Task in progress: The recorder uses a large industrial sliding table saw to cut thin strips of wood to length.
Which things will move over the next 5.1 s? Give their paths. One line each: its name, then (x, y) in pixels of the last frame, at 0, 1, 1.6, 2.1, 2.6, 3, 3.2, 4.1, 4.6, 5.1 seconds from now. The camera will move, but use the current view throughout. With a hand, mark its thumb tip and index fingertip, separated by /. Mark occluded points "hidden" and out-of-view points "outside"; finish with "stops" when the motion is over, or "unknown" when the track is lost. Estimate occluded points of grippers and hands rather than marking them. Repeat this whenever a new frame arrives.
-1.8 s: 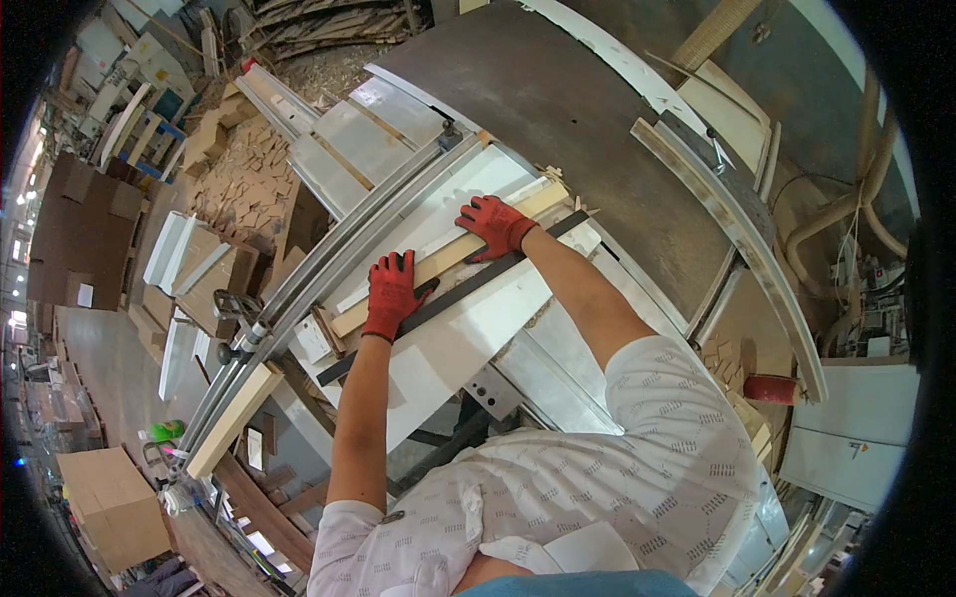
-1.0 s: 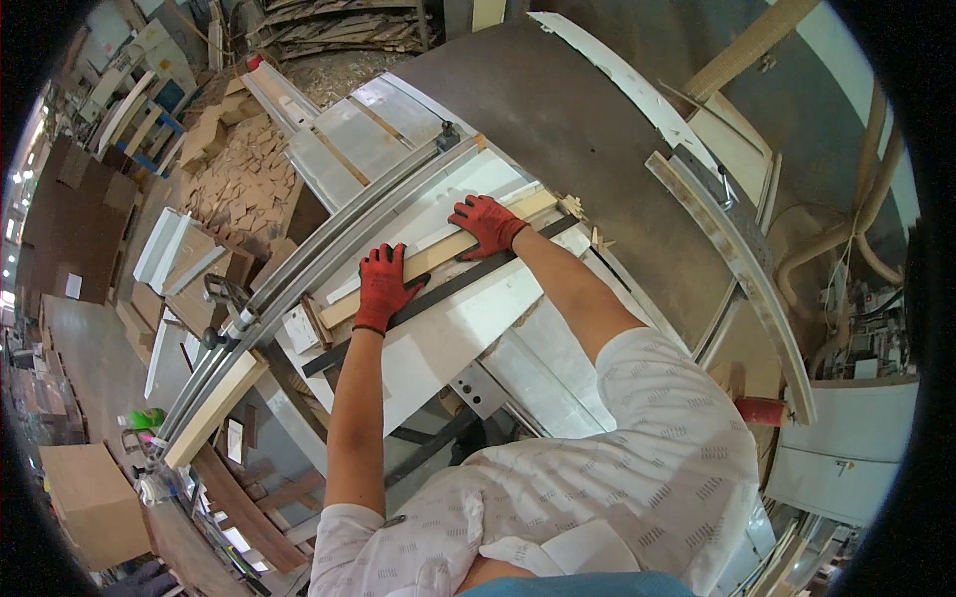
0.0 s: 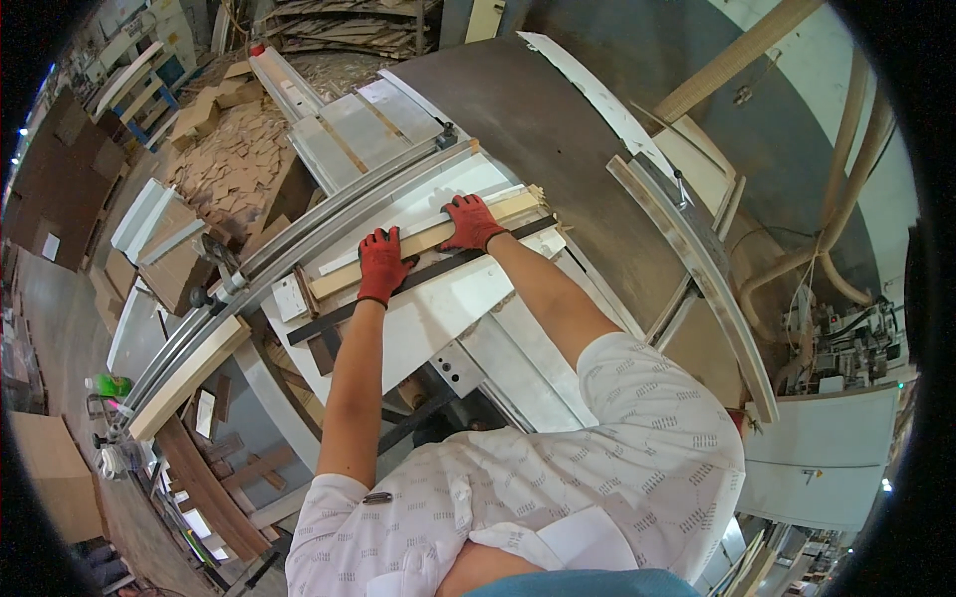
pale wooden strip: (427, 239) (411, 247) (411, 240) (423, 247) (459, 227) (476, 233) (495, 263) (431, 356) (413, 364) (393, 371)
left hand: (413, 261)/(393, 228) (394, 336)/(363, 311) (369, 275)/(374, 268) (353, 346)/(360, 341) (354, 281)/(380, 277) (353, 256)/(377, 259) (354, 265)/(378, 269) (321, 326)/(333, 320) (315, 328)/(331, 321) (313, 359)/(312, 350)
right hand: (441, 249)/(445, 208) (518, 200)/(533, 199) (547, 182)/(544, 184) (521, 198)/(530, 198) (554, 189)/(549, 186) (589, 215)/(593, 205) (623, 267)/(629, 248) (561, 380)/(564, 372) (532, 409)/(542, 382) (529, 417)/(536, 392)

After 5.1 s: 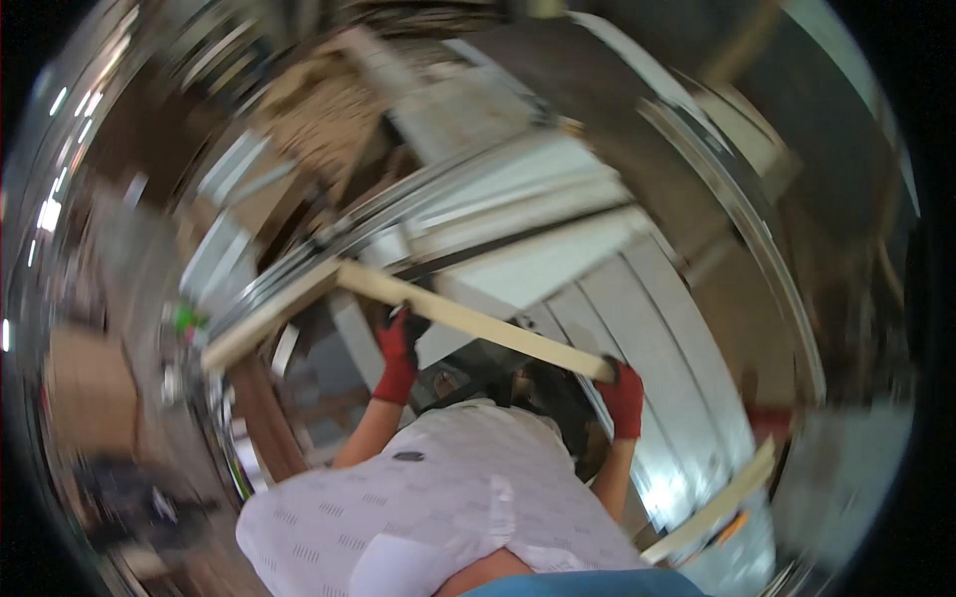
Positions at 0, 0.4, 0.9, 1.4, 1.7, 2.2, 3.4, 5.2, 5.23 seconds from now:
pale wooden strip: (475, 322) (422, 333) (273, 320) (264, 317) (266, 316) (264, 313) hidden hidden hidden
left hand: (398, 308)/(398, 301) (361, 341)/(352, 342) (238, 344)/(234, 365) (226, 352)/(217, 380) (215, 369)/(207, 381) (201, 368)/(198, 363) (278, 486)/(301, 521) (653, 520)/(683, 538) (653, 518)/(683, 536)
right hand: (596, 380)/(605, 355) (572, 341)/(568, 315) (383, 273)/(371, 246) (357, 259)/(350, 239) (352, 266)/(342, 238) (352, 237)/(350, 236) (466, 402)/(481, 370) (680, 527)/(683, 530) (678, 526)/(680, 529)

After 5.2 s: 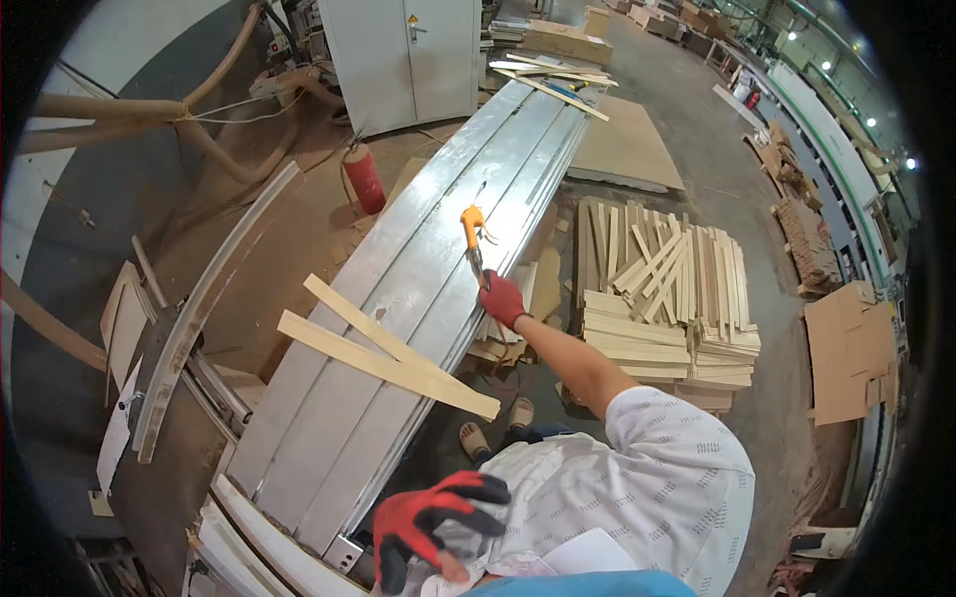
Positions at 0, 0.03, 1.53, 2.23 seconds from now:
orange air blow gun with hose: (472, 227) (473, 228) (557, 143) (557, 143)
left hand: (381, 570)/(393, 517) (380, 567)/(392, 514) (676, 367)/(684, 341) (644, 366)/(656, 345)
right hand: (485, 286)/(488, 276) (484, 291)/(489, 282) (671, 432)/(663, 434) (632, 467)/(627, 471)

